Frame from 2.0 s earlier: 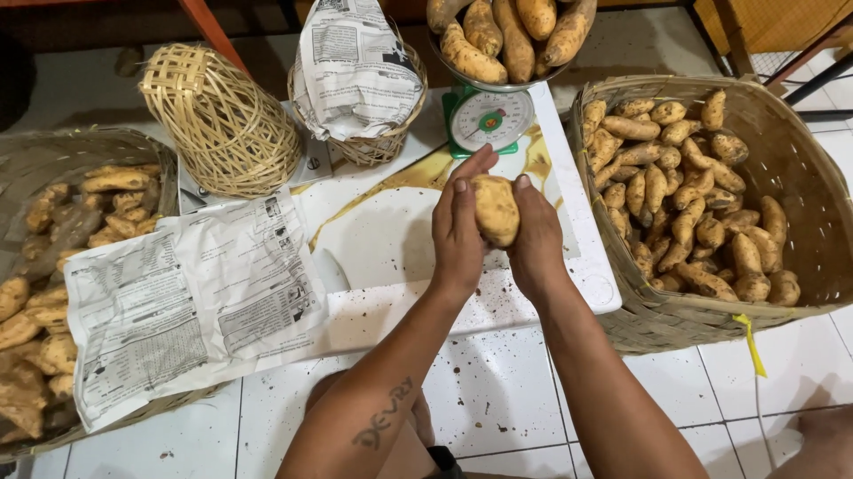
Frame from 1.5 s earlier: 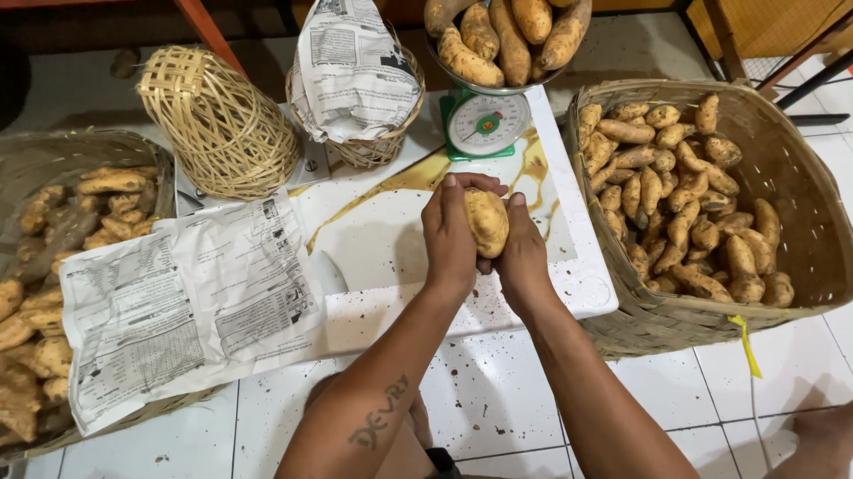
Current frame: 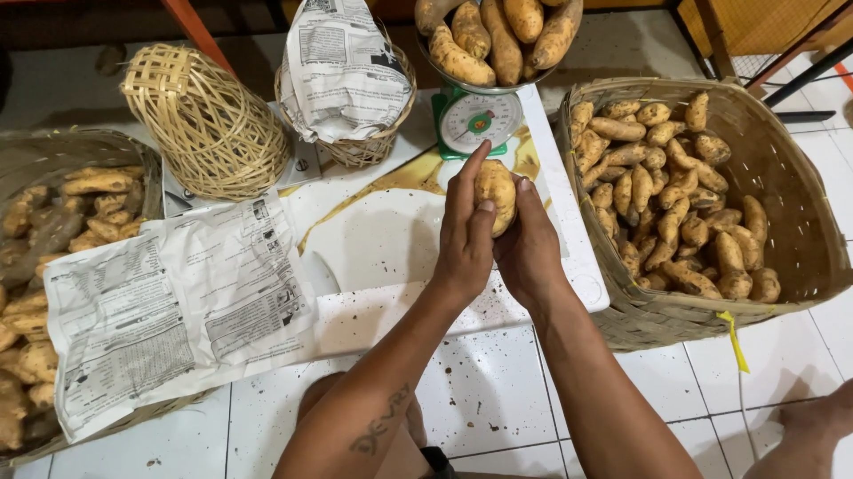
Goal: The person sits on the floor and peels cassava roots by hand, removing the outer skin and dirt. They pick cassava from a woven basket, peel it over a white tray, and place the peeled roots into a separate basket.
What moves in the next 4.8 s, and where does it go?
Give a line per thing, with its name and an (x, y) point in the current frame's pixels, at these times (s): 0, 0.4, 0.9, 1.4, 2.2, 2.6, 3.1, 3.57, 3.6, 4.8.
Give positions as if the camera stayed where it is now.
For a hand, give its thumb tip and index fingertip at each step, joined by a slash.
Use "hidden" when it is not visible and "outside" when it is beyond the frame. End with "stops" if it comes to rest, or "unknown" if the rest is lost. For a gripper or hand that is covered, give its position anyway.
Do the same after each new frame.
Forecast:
oval tan tuber: (494, 197) (483, 204) (482, 199) (473, 200) (477, 199) (495, 205) (501, 207) (488, 212) (483, 212) (473, 219)
left hand: (489, 201)/(487, 141) (471, 182)/(475, 152) (477, 188)/(468, 157) (457, 191)/(459, 169) (438, 179)/(460, 150) (493, 195)/(492, 152) (511, 196)/(495, 156) (466, 184)/(480, 170) (480, 188)/(485, 171) (443, 177)/(461, 189)
right hand: (526, 187)/(494, 170) (510, 192)/(484, 184) (510, 181)/(483, 158) (507, 174)/(476, 158) (472, 202)/(477, 154) (529, 177)/(501, 169) (541, 166)/(500, 161) (488, 189)/(485, 174) (497, 182)/(489, 175) (490, 203)/(474, 178)

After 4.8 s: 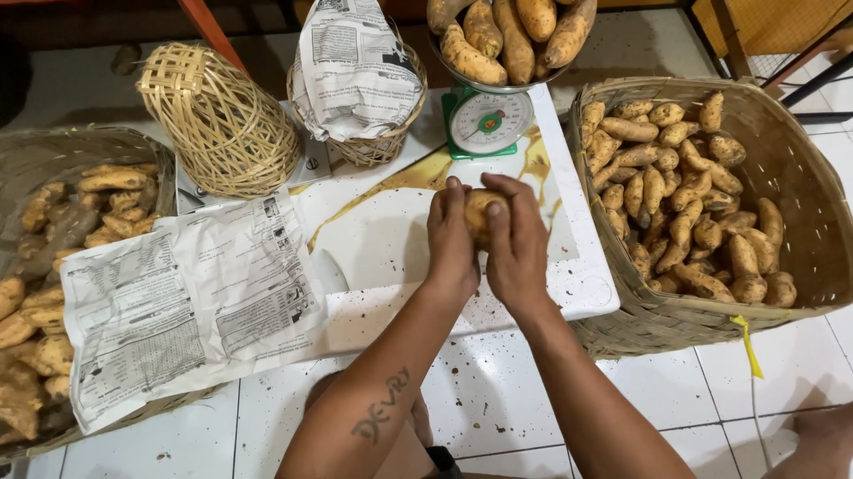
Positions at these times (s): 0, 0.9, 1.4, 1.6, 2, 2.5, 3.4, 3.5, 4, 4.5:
oval tan tuber: (482, 217) (494, 219) (503, 215) (502, 205) (484, 207) (462, 202) (473, 194) (476, 196) (483, 197) (488, 205)
left hand: (453, 175)/(470, 187) (460, 178)/(472, 183) (470, 179)/(477, 173) (480, 187)/(488, 177) (461, 186)/(487, 173) (440, 170)/(465, 179) (477, 177)/(474, 185) (481, 176)/(481, 176) (465, 179)/(478, 187) (470, 182)/(470, 192)
right hand: (499, 201)/(483, 176) (500, 213)/(503, 174) (493, 202)/(492, 181) (504, 195)/(498, 180) (484, 218)/(493, 158) (460, 236)/(476, 170) (488, 202)/(481, 149) (505, 183)/(483, 143) (490, 205)/(490, 152) (491, 215)/(504, 170)

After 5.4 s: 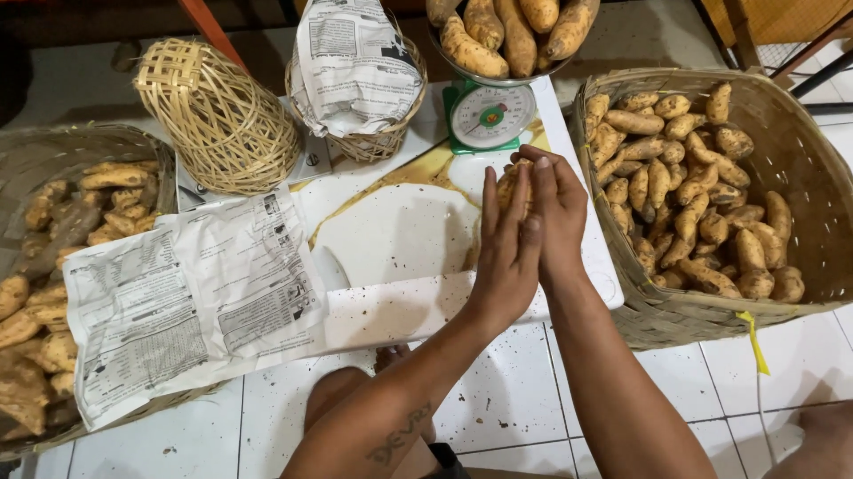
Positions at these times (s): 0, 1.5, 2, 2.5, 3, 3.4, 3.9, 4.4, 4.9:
oval tan tuber: (513, 194) (530, 181) (508, 195) (527, 195) (533, 197) (522, 199) (519, 206) (529, 200) (517, 183)
left hand: (537, 212)/(523, 161) (489, 182)/(493, 157) (500, 186)/(507, 155) (503, 193)/(507, 184) (495, 197)/(497, 190) (484, 203)/(489, 195) (487, 203)/(486, 203) (511, 186)/(509, 172) (524, 202)/(518, 143)
right hand: (541, 166)/(519, 150) (558, 183)/(553, 159) (488, 226)/(530, 161) (503, 212)/(532, 170) (521, 216)/(525, 178) (520, 222)/(511, 187) (520, 226)/(506, 197) (500, 224)/(553, 171) (548, 190)/(549, 170)

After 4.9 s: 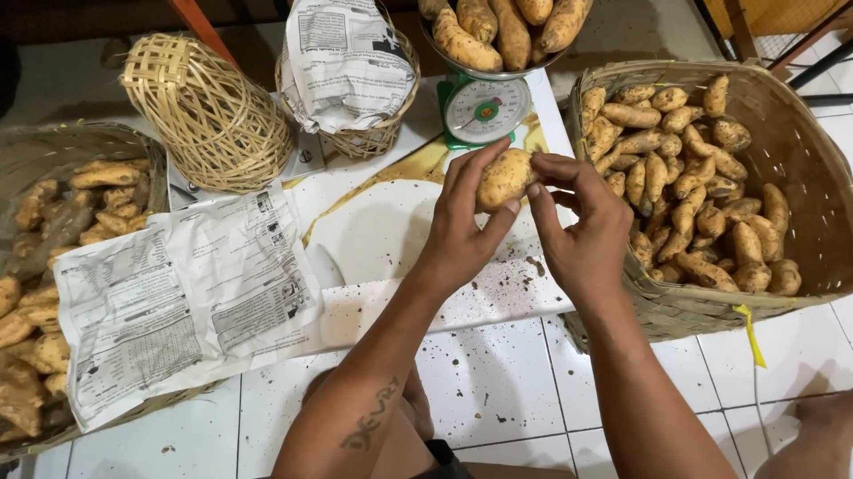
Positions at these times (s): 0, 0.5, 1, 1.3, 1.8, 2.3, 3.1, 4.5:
oval tan tuber: (507, 178) (497, 182) (497, 182) (494, 183) (495, 183) (494, 182) (483, 177) (485, 173)
left hand: (514, 197)/(506, 137) (511, 205)/(506, 142) (509, 204)/(505, 144) (507, 202)/(505, 145) (506, 206)/(503, 147) (506, 205)/(502, 144) (499, 194)/(493, 140) (504, 192)/(482, 133)
right hand: (538, 185)/(538, 164) (527, 203)/(533, 173) (530, 201)/(533, 171) (527, 203)/(532, 172) (527, 203)/(531, 173) (529, 201)/(531, 173) (528, 190)/(523, 185) (523, 193)/(521, 184)

